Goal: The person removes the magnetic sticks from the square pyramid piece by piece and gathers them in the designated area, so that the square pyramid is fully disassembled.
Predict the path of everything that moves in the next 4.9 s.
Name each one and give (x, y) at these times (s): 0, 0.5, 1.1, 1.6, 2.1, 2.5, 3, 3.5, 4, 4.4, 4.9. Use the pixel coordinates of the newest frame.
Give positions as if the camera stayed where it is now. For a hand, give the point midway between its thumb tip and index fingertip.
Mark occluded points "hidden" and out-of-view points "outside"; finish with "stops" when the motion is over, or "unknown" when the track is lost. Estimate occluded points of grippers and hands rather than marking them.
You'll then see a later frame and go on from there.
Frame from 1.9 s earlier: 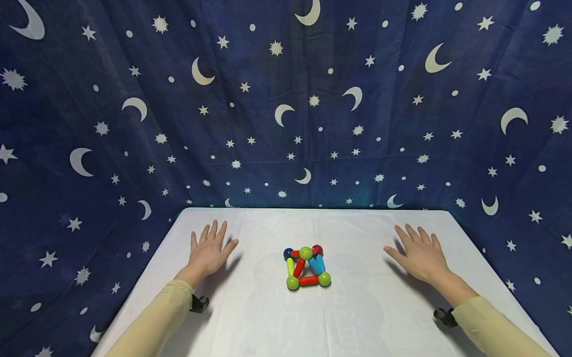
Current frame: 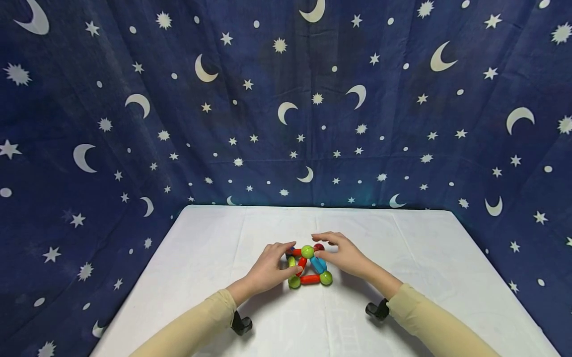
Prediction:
magnetic stick-and-ball structure: (307, 266) (307, 262) (310, 256) stops
green magnetic ball: (307, 251) (308, 247) (310, 241) stops
red magnetic stick: (301, 265) (301, 260) (301, 245) (301, 244) (300, 243) (293, 241) (285, 245) (298, 230) (302, 227) stops
left hand: (300, 257) (302, 256) (307, 246) (308, 246) (308, 245) (299, 243) (290, 255) (294, 244) (300, 244) (307, 248) (307, 247)

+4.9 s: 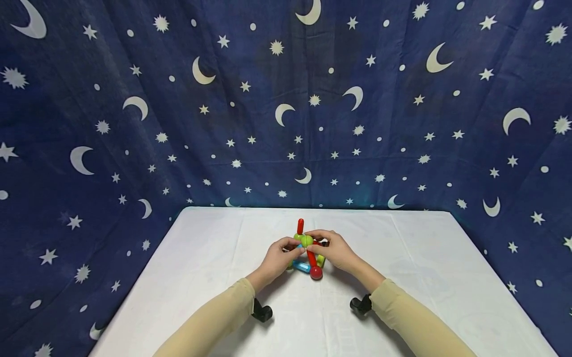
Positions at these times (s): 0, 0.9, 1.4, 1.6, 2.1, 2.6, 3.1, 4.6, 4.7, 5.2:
green magnetic ball: (307, 241) (308, 239) (311, 241) (309, 242) (308, 241) (307, 240) (306, 241) (330, 244) (331, 244) (336, 249)
red magnetic stick: hidden hidden hidden (317, 258) (316, 257) (315, 257) (314, 258) (325, 257) stops
red magnetic stick: (300, 226) (301, 227) (317, 226) (330, 231) (330, 231) (329, 231) stops
left hand: (305, 248) (286, 250) (289, 251) (290, 244) (302, 249) (306, 249) (306, 249) (312, 255) (319, 258) (335, 256)
right hand: (308, 242) (309, 241) (311, 242) (312, 244) (310, 242) (309, 241) (309, 241) (332, 246) (334, 246) (338, 250)

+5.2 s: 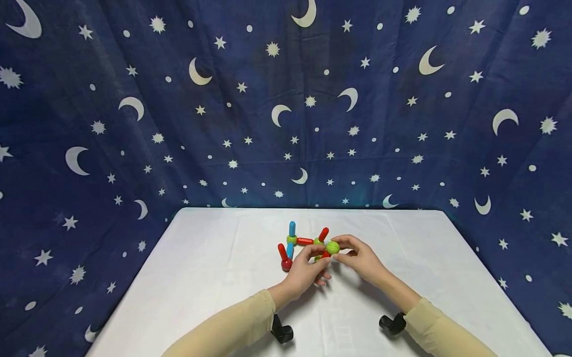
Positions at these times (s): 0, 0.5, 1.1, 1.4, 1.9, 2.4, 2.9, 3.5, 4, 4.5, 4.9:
green magnetic ball: (333, 248) (337, 252) (338, 252) (339, 253) (339, 252) (338, 252) (339, 252) (339, 252) (351, 241) (355, 233) (353, 231)
right hand: (335, 249) (340, 254) (341, 255) (341, 255) (341, 254) (342, 254) (341, 254) (342, 255) (354, 244) (358, 234) (357, 232)

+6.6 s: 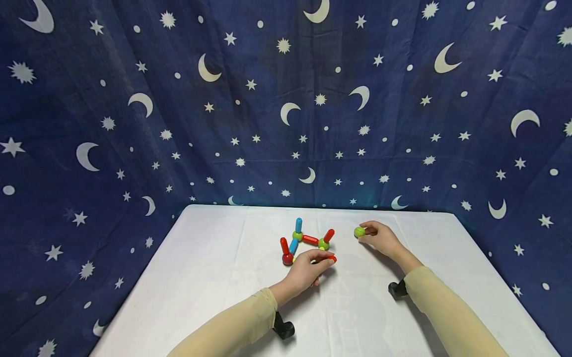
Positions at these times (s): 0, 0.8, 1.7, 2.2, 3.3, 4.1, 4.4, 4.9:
left hand: (336, 261) (336, 261) (321, 266) (321, 269) (324, 268) stops
right hand: (362, 232) (363, 232) (368, 230) (354, 240) (333, 262) (337, 258) stops

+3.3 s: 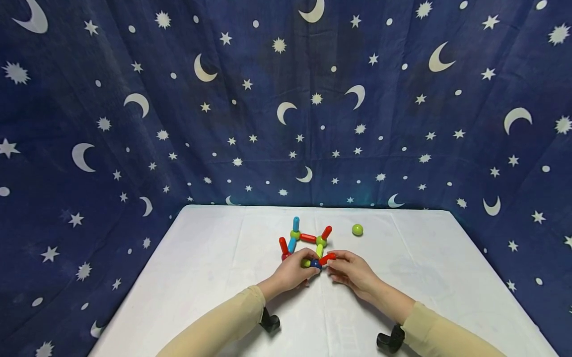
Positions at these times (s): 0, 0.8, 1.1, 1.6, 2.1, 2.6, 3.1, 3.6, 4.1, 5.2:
red magnetic stick: (328, 258) (328, 257) (329, 256) (330, 257) (330, 257) (331, 257) (332, 257) (346, 254) (358, 256) (357, 258)
right hand: (330, 260) (334, 256) (334, 257) (335, 257) (334, 256) (335, 256) (335, 255) (349, 251) (361, 254) (362, 249)

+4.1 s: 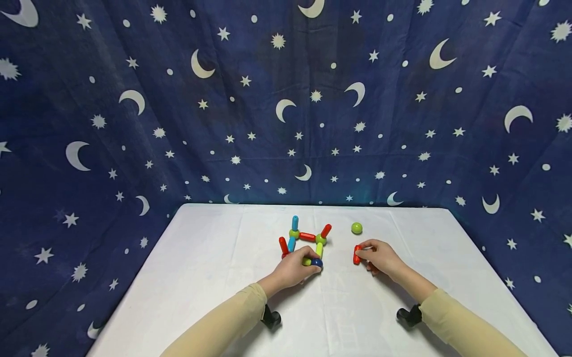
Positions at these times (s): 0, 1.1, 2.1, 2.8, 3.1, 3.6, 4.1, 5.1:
magnetic stick-and-ball structure: (304, 247) (303, 247) (291, 250) (288, 245) stops
red magnetic stick: (326, 231) (326, 231) (315, 250) (315, 250) (315, 248) (315, 248) (316, 248) (342, 237)
left hand: (322, 267) (321, 268) (288, 271) (307, 257) stops
right hand: (360, 252) (362, 248) (316, 254) (318, 250) (319, 248) (319, 248) (319, 249) (347, 234)

